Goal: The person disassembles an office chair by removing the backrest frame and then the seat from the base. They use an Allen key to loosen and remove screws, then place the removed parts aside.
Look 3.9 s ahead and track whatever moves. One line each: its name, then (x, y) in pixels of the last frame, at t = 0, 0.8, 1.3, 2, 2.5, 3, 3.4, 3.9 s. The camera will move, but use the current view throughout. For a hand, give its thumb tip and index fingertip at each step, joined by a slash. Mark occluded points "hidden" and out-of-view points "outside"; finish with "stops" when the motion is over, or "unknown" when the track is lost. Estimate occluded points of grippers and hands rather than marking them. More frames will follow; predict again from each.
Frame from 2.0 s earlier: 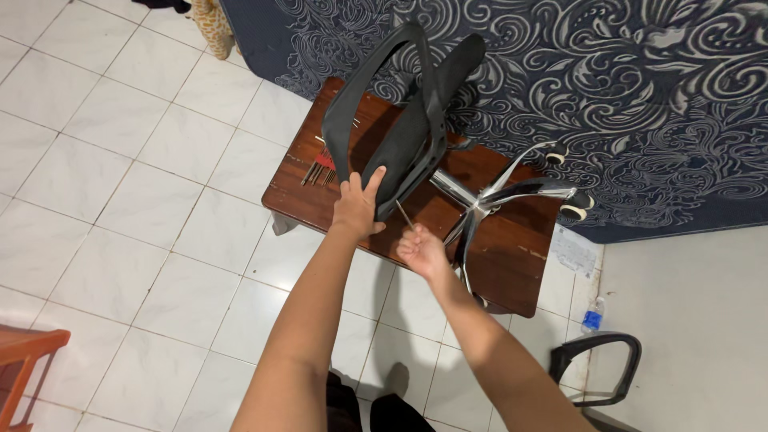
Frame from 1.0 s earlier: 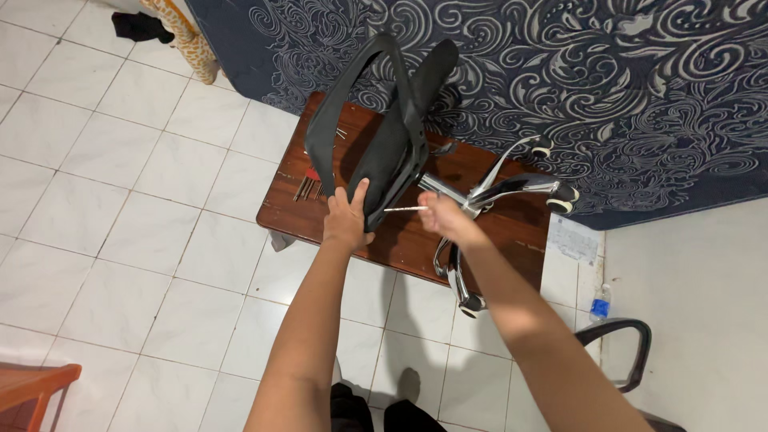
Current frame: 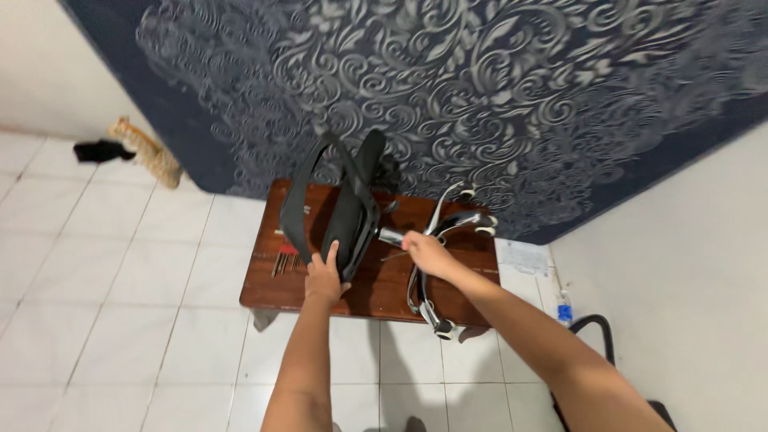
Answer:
black office chair with chrome base: (358, 224) (376, 227) (381, 213) (383, 210) stops
metal Allen key: (395, 254) (450, 218) (436, 217) (411, 213) (401, 202) (394, 201) stops
left hand: (347, 287)/(334, 240) (369, 278)/(345, 225) (383, 266)/(344, 226) (387, 252)/(347, 212) (383, 254)/(349, 213) (384, 254)/(349, 214) (364, 241)/(351, 210) (382, 252)/(352, 214)
right hand: (410, 247)/(406, 247) (469, 226)/(460, 230) (459, 230)/(446, 223) (423, 213)/(422, 215) (409, 202)/(414, 202) (403, 201)/(406, 200) (406, 204)/(406, 200) (403, 204)/(398, 200)

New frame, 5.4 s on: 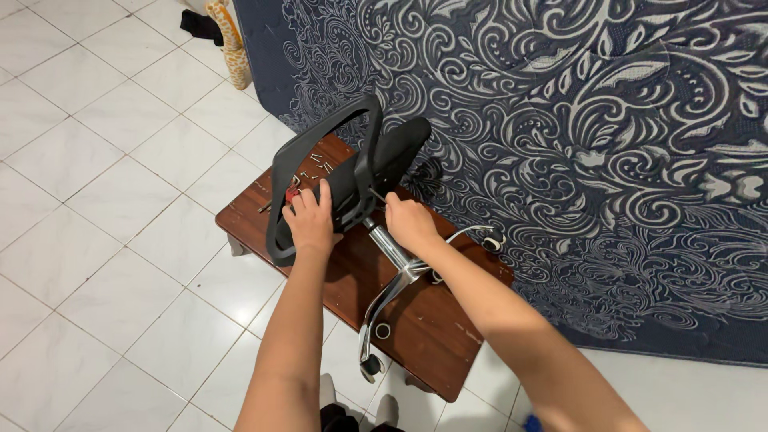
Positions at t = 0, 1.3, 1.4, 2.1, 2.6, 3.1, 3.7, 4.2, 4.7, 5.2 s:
metal Allen key: (378, 196) (372, 187) (374, 188) (379, 213) (381, 198) (384, 193) (375, 197) (374, 189) (373, 224) (380, 250)
left hand: (340, 239)/(322, 179) (336, 239)/(323, 186) (340, 242)/(323, 184) (341, 241)/(323, 183) (341, 237)/(326, 183) (341, 242)/(326, 188) (319, 217)/(322, 187) (339, 240)/(323, 186) (341, 239)/(325, 184) (343, 252)/(326, 186)
right hand: (388, 206)/(392, 205) (383, 199)/(382, 194) (382, 200)/(381, 194) (387, 229)/(392, 227) (389, 209)/(395, 209) (395, 194)/(395, 196) (384, 203)/(385, 198) (383, 198)/(384, 194) (377, 237)/(381, 235) (388, 263)/(387, 258)

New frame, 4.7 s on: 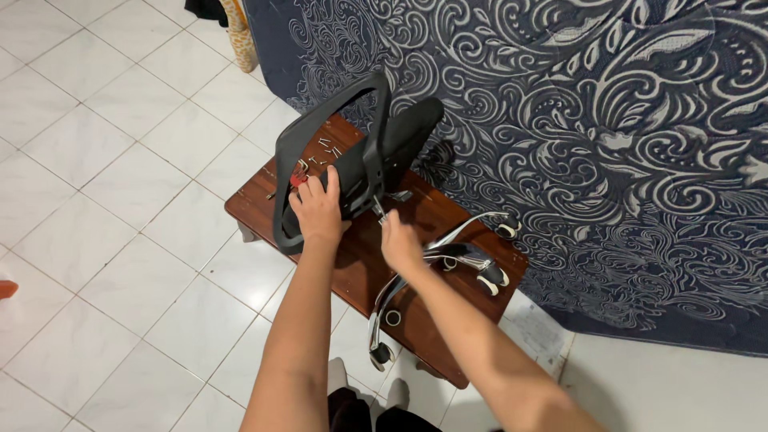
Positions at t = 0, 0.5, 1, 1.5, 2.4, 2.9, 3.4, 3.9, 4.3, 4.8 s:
black office chair with chrome base: (364, 173) (365, 174) (371, 189) (371, 189) (354, 185) (356, 189) (353, 186) (351, 181) stops
metal Allen key: (380, 208) (388, 235) (435, 218) (488, 158) (374, 79) (369, 68) (373, 67) stops
left hand: (348, 224)/(330, 166) (350, 237)/(331, 168) (313, 301)/(289, 274) (252, 318)/(227, 293) (275, 226)/(273, 230) (272, 220)/(274, 232) (269, 215)/(270, 228) (272, 213)/(271, 226) stops
right hand: (384, 221)/(389, 219) (396, 248)/(395, 243) (461, 226)/(454, 226) (482, 184)/(497, 193) (370, 110)/(396, 99) (366, 114)/(386, 91) (369, 115)/(386, 89) stops

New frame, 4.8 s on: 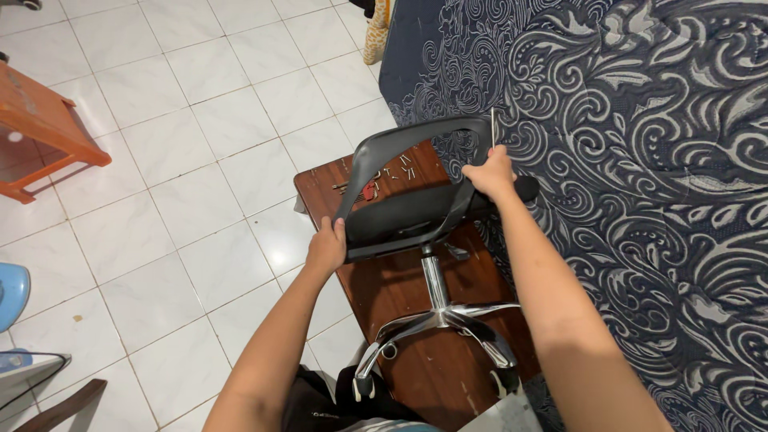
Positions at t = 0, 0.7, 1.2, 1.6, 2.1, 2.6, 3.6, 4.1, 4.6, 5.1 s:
metal Allen key: (493, 128) (503, 133) (505, 200) (381, 276) (373, 263) stops
left hand: (341, 217)/(333, 225) (370, 261)/(384, 201) (369, 251)/(386, 199) (370, 252)/(388, 199) (374, 251)/(390, 202) (368, 252)/(383, 202) stops
right hand: (467, 169)/(495, 151) (473, 170)/(500, 157) (507, 219)/(490, 226) (390, 291)/(386, 298) (371, 276)/(374, 283) (369, 272)/(370, 273) (371, 271)/(372, 276) (372, 268)/(364, 269) stops

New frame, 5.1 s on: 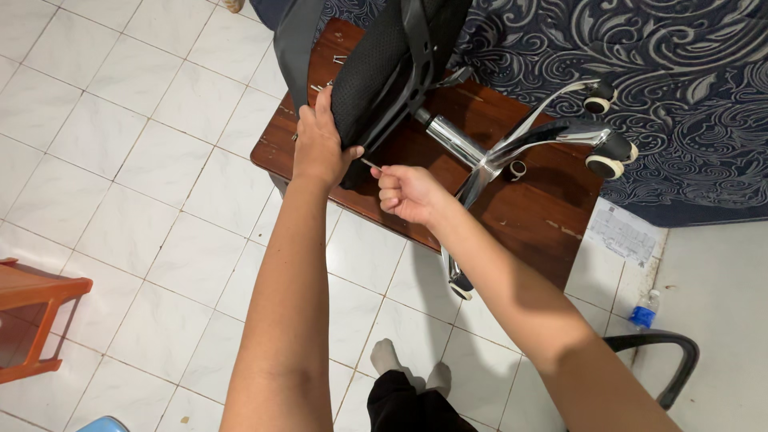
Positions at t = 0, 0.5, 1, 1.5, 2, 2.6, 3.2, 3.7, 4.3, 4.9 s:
black office chair with chrome base: (397, 82) (395, 81) (395, 82) (396, 79) (398, 75) (421, 57) (413, 47) (414, 46) (422, 45) (421, 47)
metal Allen key: (371, 164) (366, 167) (365, 167) (367, 168) (384, 174) (449, 143) (436, 52) (428, 59) (434, 60) (427, 66)
left hand: (360, 157)/(329, 87) (357, 157)/(327, 87) (357, 157)/(326, 87) (357, 158)/(326, 89) (359, 157)/(327, 90) (395, 128)/(367, 39) (395, 116)/(360, 31) (396, 116)/(362, 32) (396, 115)/(366, 33) (398, 116)/(368, 35)
right hand: (379, 174)/(372, 179) (375, 175)/(367, 182) (373, 173)/(366, 180) (374, 176)/(369, 182) (403, 191)/(400, 187) (476, 155)/(467, 154) (455, 68)/(460, 72) (442, 78)/(448, 80) (443, 77)/(441, 77) (439, 80)/(434, 81)

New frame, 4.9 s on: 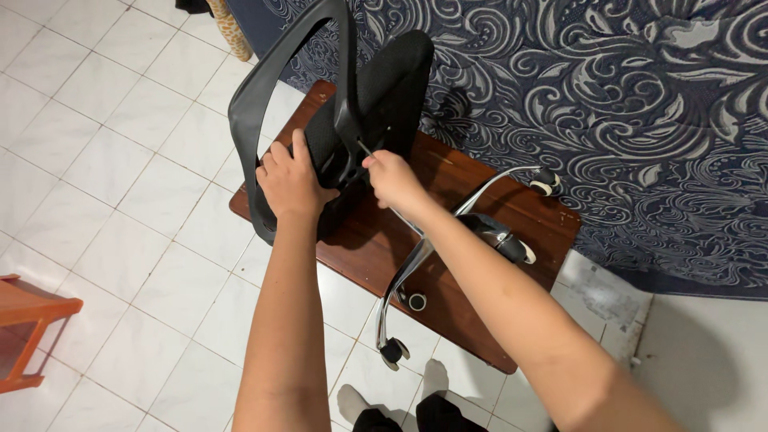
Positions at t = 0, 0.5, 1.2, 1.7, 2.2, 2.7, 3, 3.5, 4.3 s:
right hand: (376, 162)/(372, 161) (375, 168)/(371, 165) (372, 158)/(364, 164) (371, 160)/(364, 168) (372, 158)/(368, 165) (371, 160)/(369, 166) (376, 163)/(375, 168) (380, 164)/(373, 170) (377, 179)/(373, 181)

